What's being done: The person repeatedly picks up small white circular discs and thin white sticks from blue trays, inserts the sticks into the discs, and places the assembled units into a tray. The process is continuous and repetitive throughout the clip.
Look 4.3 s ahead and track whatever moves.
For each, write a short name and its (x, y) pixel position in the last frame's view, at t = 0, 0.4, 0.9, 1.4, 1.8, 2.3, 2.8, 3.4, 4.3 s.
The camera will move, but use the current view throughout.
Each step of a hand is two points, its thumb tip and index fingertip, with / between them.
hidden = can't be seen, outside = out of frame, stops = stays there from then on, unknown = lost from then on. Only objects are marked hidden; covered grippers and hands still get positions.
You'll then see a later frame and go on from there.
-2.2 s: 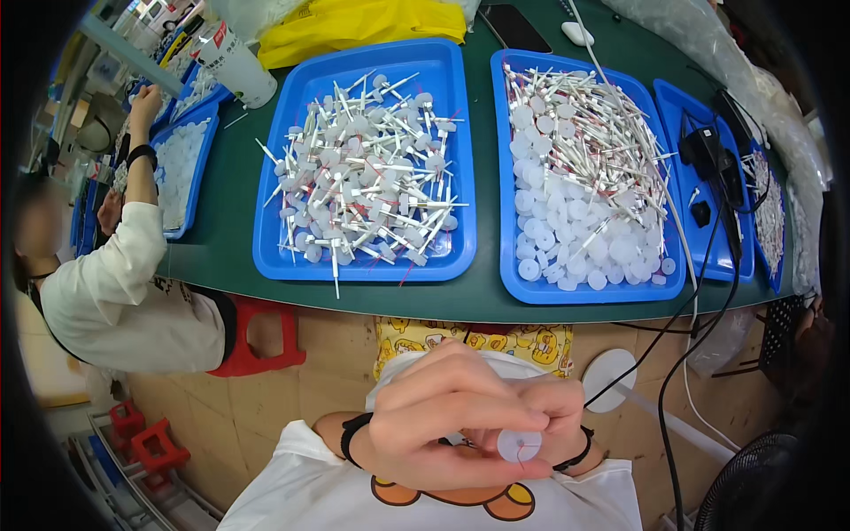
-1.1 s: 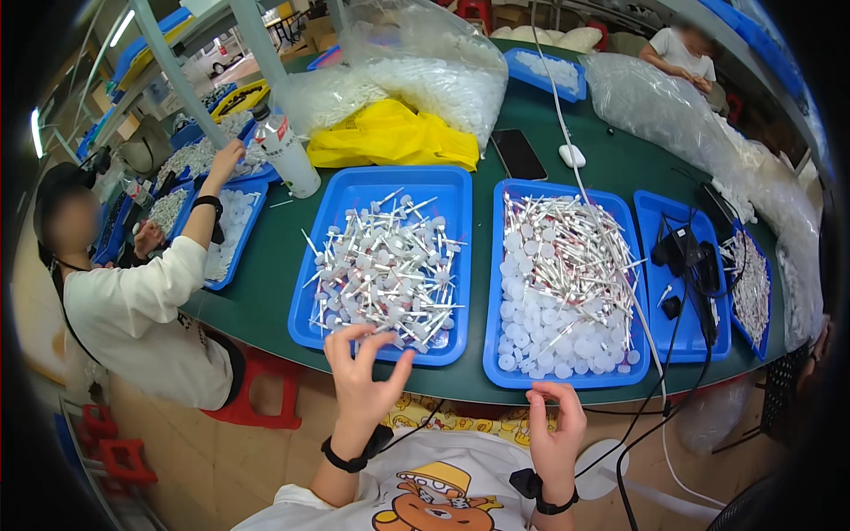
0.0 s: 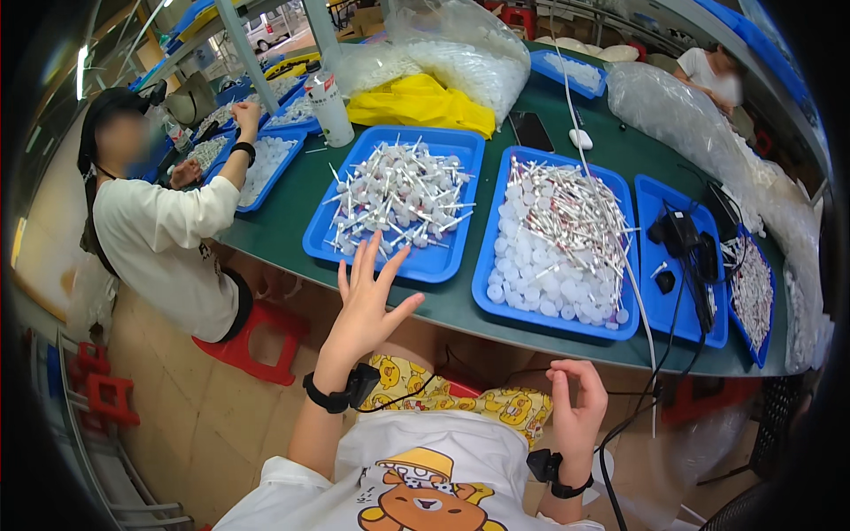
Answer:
thin white stick with wires: hidden hidden hidden hidden hidden hidden (541, 299) (598, 316) (549, 345)
right hand: (557, 374)/(556, 367) (572, 396)/(570, 391) (587, 394)/(583, 390) (555, 381)/(553, 378) (555, 374)/(552, 368) (551, 326)/(554, 316) (550, 298)/(550, 281) (568, 301)/(597, 286) (500, 318)/(508, 291)

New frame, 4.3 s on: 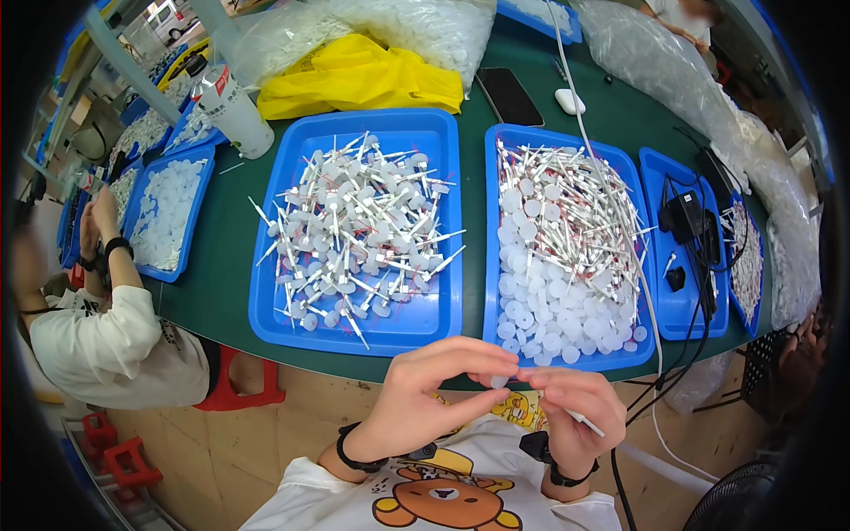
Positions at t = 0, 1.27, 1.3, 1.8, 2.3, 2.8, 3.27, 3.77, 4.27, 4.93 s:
translucent white disc: (499, 380) (519, 397) (517, 399) (516, 391) (421, 333) (396, 317) stops
thin white stick with wires: (583, 421) (569, 392) (568, 392) (560, 386) (456, 323) (419, 330) stops
translucent white disc: hidden hidden hidden hidden hidden hidden (538, 355) (498, 359) (515, 370) (514, 364)
thin white stick with wires: hidden hidden hidden hidden hidden hidden (593, 292) (630, 303) (590, 425) (578, 402)
left hand: (499, 402)/(508, 367) (523, 418)/(515, 381) (522, 418)/(514, 381) (525, 411)/(511, 374) (431, 348)/(416, 319) (541, 347)/(546, 325) (526, 362)/(543, 332) (494, 382)/(499, 336) (520, 390)/(518, 350) (518, 381)/(525, 347)
right hand: (527, 401)/(540, 387) (523, 398)/(537, 390) (520, 398)/(534, 390) (507, 394)/(526, 386) (569, 372)/(595, 336) (593, 323)/(598, 309) (604, 301)/(602, 289) (621, 327)/(627, 312) (547, 413)/(579, 404) (556, 385)/(567, 377)

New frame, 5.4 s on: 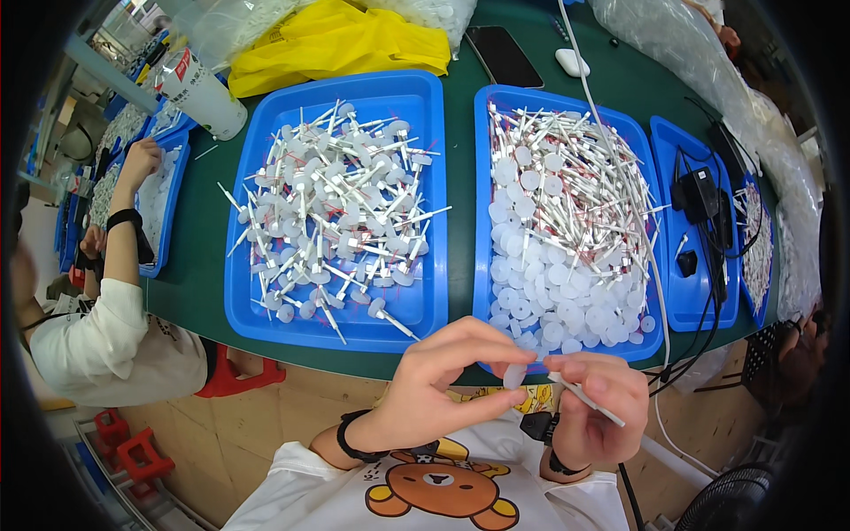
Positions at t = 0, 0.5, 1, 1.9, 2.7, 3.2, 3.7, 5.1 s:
translucent white disc: (514, 374) (514, 391) (511, 410) (502, 413) (496, 388) hidden hidden hidden
thin white stick with wires: (587, 400) (568, 397) (570, 418) (555, 413) (544, 389) hidden hidden hidden
left hand: (510, 399)/(524, 357) (516, 411)/(513, 375) (509, 437)/(509, 394) (505, 433)/(497, 399) (496, 404)/(492, 365) (489, 350)/(501, 324) (515, 356)/(525, 338) (520, 362)/(521, 327)
right hand: (537, 391)/(576, 382) (525, 396)/(558, 387) (514, 419)/(551, 405) (519, 422)/(542, 400) (521, 397)/(535, 370) (634, 332)/(654, 309) (618, 309)/(622, 293) (621, 373)/(645, 359)

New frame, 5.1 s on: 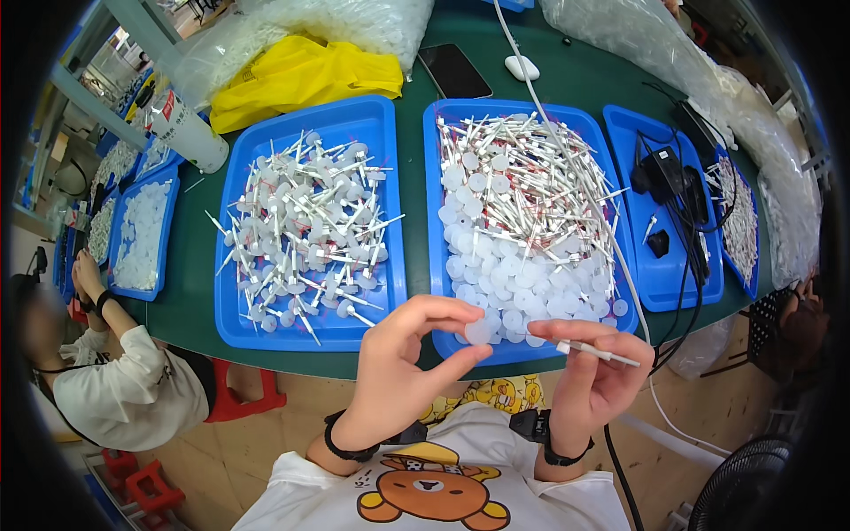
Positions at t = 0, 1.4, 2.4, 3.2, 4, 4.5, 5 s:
translucent white disc: (478, 331) (482, 357) (487, 364) (486, 374) (371, 301) (360, 307) (360, 307)
thin white stick with wires: (598, 353) (572, 395) (541, 369) (538, 379) (386, 272) (381, 285) (381, 285)
left hand: (480, 350)/(474, 316) (474, 384)/(486, 336) (481, 391)/(487, 340) (482, 392)/(490, 354) (390, 322)/(377, 298) (489, 334)/(493, 323) (482, 348)/(487, 329)
right hand: (580, 352)/(603, 335) (536, 405)/(584, 380) (514, 368)/(531, 353) (504, 380)/(512, 366) (555, 341)/(578, 303) (608, 306)/(610, 299) (576, 273)/(576, 260)

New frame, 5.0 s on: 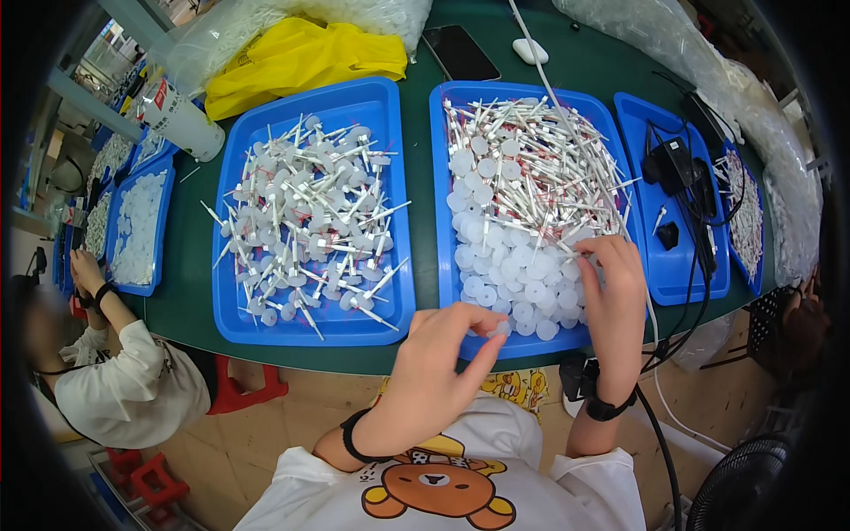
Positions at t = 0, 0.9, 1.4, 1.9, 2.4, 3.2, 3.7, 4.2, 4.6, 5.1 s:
translucent white disc: (501, 328) (495, 374) (494, 370) (492, 371) (500, 380) (491, 381) (493, 388) (495, 403) (489, 410) (480, 412)
thin white stick with wires: (571, 251) (594, 422) (593, 411) (585, 399) (588, 398) (570, 440) (576, 449) (521, 407) (512, 412) (496, 403)
left hand: (491, 342)/(497, 322) (479, 397)/(498, 348) (478, 392)/(497, 349) (478, 370)/(500, 356) (488, 402)/(503, 358) (480, 390)/(502, 360) (485, 414)/(499, 368) (486, 429)/(503, 381) (482, 423)/(493, 390) (475, 415)/(486, 387)
right hand: (586, 264)/(586, 250) (545, 413)/(595, 404) (549, 402)/(588, 391) (540, 398)/(580, 380) (538, 389)/(581, 386) (520, 439)/(550, 426) (526, 455)/(554, 439) (507, 413)/(527, 401) (509, 411)/(519, 394) (486, 409)/(491, 394)

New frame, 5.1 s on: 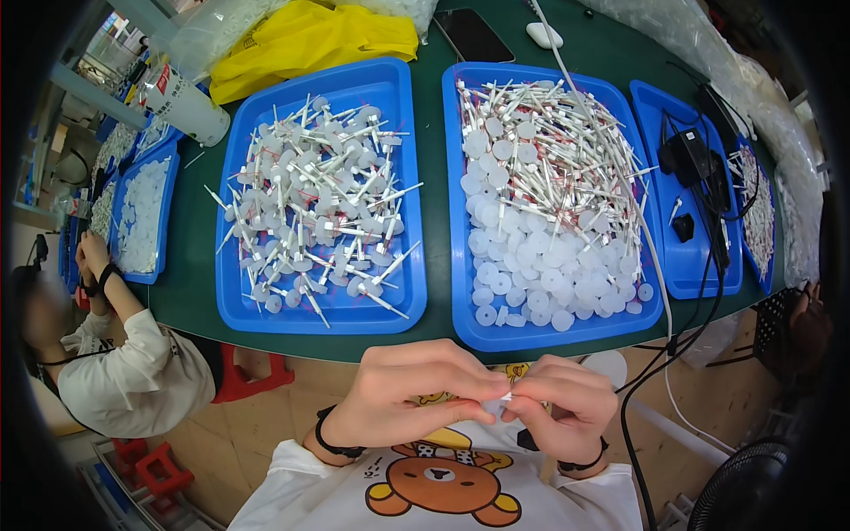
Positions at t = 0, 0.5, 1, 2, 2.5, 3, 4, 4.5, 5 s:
translucent white disc: hidden hidden hidden (485, 316) (490, 320) (488, 330) (490, 351) stops
thin white stick with wires: hidden hidden hidden (538, 340) (543, 345) (544, 354) (538, 370) (535, 379) (534, 391)
left hand: (487, 409)/(500, 380) (353, 301)/(331, 277) (485, 310)/(482, 284) (476, 334)/(474, 298) (480, 341)/(479, 304) (480, 346)/(479, 313) (482, 366)/(490, 335) (483, 362)/(487, 331) (479, 363)/(494, 334)
right hand: (498, 403)/(504, 387) (581, 305)/(603, 272) (539, 264)/(549, 228) (548, 354)/(556, 339) (551, 361)/(558, 346) (544, 374)/(556, 368) (541, 397)/(542, 384) (539, 395)/(538, 394) (532, 403)/(540, 405)

